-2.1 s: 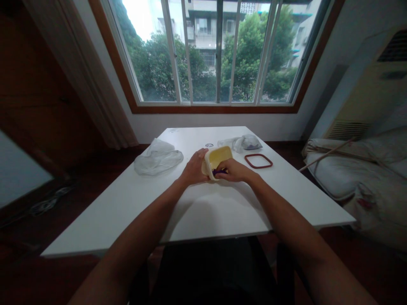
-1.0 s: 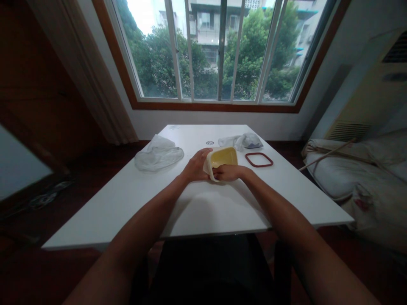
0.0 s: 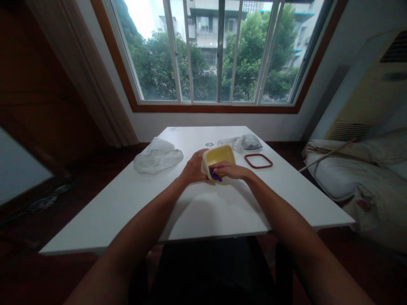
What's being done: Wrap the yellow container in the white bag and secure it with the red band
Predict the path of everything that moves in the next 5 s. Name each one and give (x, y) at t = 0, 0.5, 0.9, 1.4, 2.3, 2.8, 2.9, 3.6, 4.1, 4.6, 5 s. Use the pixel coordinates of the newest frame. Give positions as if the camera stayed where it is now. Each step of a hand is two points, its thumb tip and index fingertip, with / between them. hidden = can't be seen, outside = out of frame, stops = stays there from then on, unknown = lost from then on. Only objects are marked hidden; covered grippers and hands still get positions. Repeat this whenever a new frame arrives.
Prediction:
purple cloth: (215, 173) (216, 170) (217, 173) (216, 170) (214, 157) (217, 156) (218, 157) (214, 170) (218, 170) (222, 160) (220, 163)
left hand: (213, 177)/(210, 151) (214, 176)/(210, 151) (216, 176)/(213, 152) (215, 172)/(213, 151) (215, 173)/(213, 150) (220, 174)/(216, 152) (220, 175)/(216, 152) (215, 174)/(213, 151) (216, 175)/(214, 151) (216, 176)/(218, 154) (217, 176)/(218, 155)
right hand: (213, 172)/(211, 176) (217, 172)/(213, 175) (211, 165)/(216, 174) (207, 176)/(209, 174) (220, 155)/(208, 161) (229, 143)/(209, 155) (231, 142)/(210, 153) (219, 163)/(212, 175) (216, 163)/(220, 177) (217, 166)/(217, 169) (220, 165)/(219, 167)

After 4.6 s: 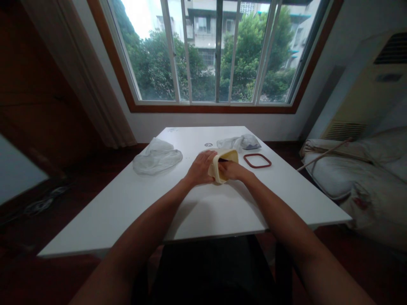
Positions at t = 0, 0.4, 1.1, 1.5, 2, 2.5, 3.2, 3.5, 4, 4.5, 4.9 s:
yellow plastic container: (223, 165) (222, 167) (222, 164) (218, 160) (212, 154) (207, 150) (213, 148) stops
purple cloth: (223, 161) (220, 164) (222, 162) (225, 154) (234, 147) (235, 157) stops
white plastic bag: (157, 158) (157, 158) (157, 158) (157, 158) (157, 158) (157, 158) (157, 158) (158, 157) (190, 181) (199, 183) (203, 185)
left hand: (216, 176)/(218, 155) (217, 177)/(218, 155) (216, 176)/(215, 152) (214, 173)/(210, 149) (212, 169)/(198, 145) (212, 166)/(195, 144) (206, 166)/(201, 154) (180, 164)/(171, 159) (214, 185)/(217, 185) (192, 172)/(192, 167) (203, 171)/(201, 169)
right hand: (217, 166)/(217, 170) (220, 165)/(219, 167) (223, 165)/(222, 165) (225, 157)/(223, 154) (239, 147)/(237, 146) (224, 164)/(224, 154) (218, 161)/(225, 159) (218, 163)/(223, 167) (211, 174)/(212, 165) (223, 162)/(218, 162) (224, 160)/(222, 161)

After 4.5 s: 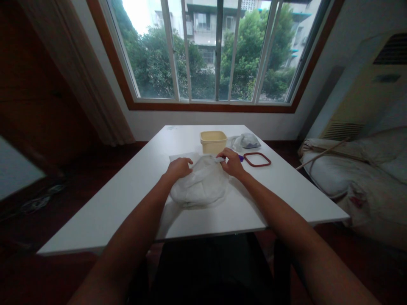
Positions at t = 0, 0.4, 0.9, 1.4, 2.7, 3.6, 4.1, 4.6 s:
white plastic bag: (199, 180) (203, 183) (199, 163) (205, 173) (203, 171) (204, 170) (210, 163) (224, 150)
left hand: (191, 170)/(192, 165) (203, 170)/(200, 167) (165, 151)/(166, 146) (196, 154)/(196, 139) (194, 176)/(198, 167) (192, 167)/(193, 168) (191, 163)/(201, 157) (200, 154)/(200, 146)
right hand: (223, 160)/(218, 160) (224, 158)/(222, 159) (237, 153)/(233, 150) (225, 159)/(221, 157) (210, 179)/(205, 175) (209, 179)/(209, 169) (222, 166)/(219, 155) (225, 131)/(223, 126)

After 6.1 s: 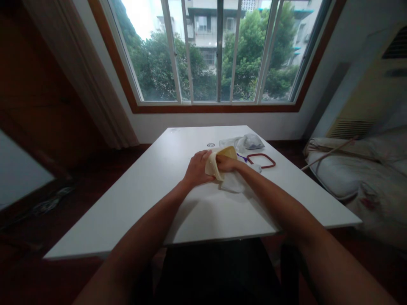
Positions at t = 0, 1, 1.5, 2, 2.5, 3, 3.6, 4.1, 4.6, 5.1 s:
white plastic bag: (235, 178) (231, 161) (230, 168) (229, 163) (220, 160) stops
left hand: (216, 177)/(212, 152) (216, 173)/(205, 146) (220, 175)/(219, 151) (221, 175)/(211, 150) (210, 165)/(200, 149) (194, 162)/(198, 165) (200, 155)/(192, 143) (215, 180)/(202, 151) (199, 168)/(199, 165) (190, 169)/(195, 158)
right hand: (210, 165)/(206, 159) (228, 155)/(229, 142) (219, 164)/(218, 152) (235, 147)/(232, 138) (228, 157)/(231, 141) (228, 161)/(234, 140) (228, 175)/(226, 157) (229, 176)/(226, 163) (239, 164)/(236, 150) (244, 157)/(241, 145)

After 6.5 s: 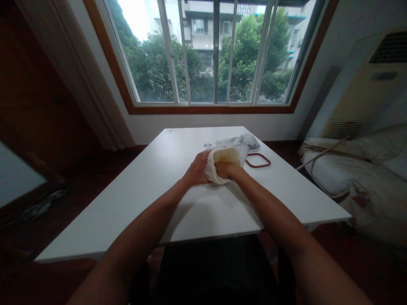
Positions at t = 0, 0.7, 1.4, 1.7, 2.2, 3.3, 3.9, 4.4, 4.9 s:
yellow plastic container: (223, 164) (221, 161) (218, 161) (217, 160) (215, 159) (213, 157) (217, 157) (217, 156) (217, 160)
white plastic bag: (226, 164) (223, 164) (220, 165) (220, 164) (219, 164) (215, 165) (216, 164) (216, 163) (220, 167)
red square band: (257, 160) (257, 160) (257, 160) (258, 159) (231, 131) (213, 146) (220, 150) (218, 150) (219, 156)
left hand: (216, 179)/(213, 152) (215, 180)/(210, 152) (212, 179)/(205, 151) (212, 179)/(205, 151) (212, 176)/(202, 151) (212, 173)/(199, 148) (214, 171)/(200, 147) (213, 173)/(204, 152) (217, 176)/(208, 151)
right hand: (213, 177)/(209, 175) (235, 141)/(229, 139) (248, 163)/(251, 161) (250, 163)/(253, 160) (237, 147)/(235, 146) (226, 159)/(223, 158) (210, 162)/(205, 158) (206, 166)/(203, 161) (220, 156)/(219, 140)

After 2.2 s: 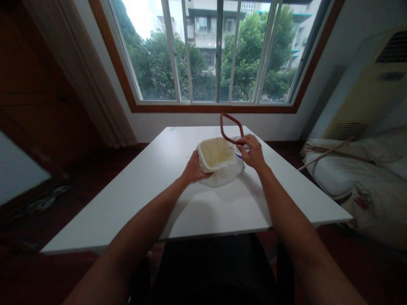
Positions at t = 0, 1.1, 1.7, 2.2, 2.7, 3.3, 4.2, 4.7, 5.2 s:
yellow plastic container: (216, 158) (214, 156) (218, 156) (218, 155) (218, 159) (214, 162) (214, 159) (227, 146) (271, 148)
white plastic bag: (219, 163) (216, 163) (217, 162) (217, 162) (221, 165) (217, 168) (214, 166) (224, 153) (265, 151)
red square band: (232, 130) (215, 144) (221, 149) (219, 148) (220, 154) (214, 149) (214, 146) (228, 132) (273, 134)
left hand: (213, 175)/(203, 149) (213, 171)/(200, 146) (214, 169)/(202, 145) (213, 171)/(205, 150) (217, 174)/(209, 149) (205, 167)/(205, 146) (210, 158)/(198, 141) (213, 176)/(207, 159) (212, 178)/(210, 170)
right hand: (238, 146)/(236, 144) (227, 157)/(224, 157) (211, 160)/(206, 156) (207, 163)/(204, 159) (221, 154)/(220, 138) (223, 150)/(220, 143) (220, 162)/(219, 144) (225, 154)/(238, 137) (260, 149)/(288, 146)

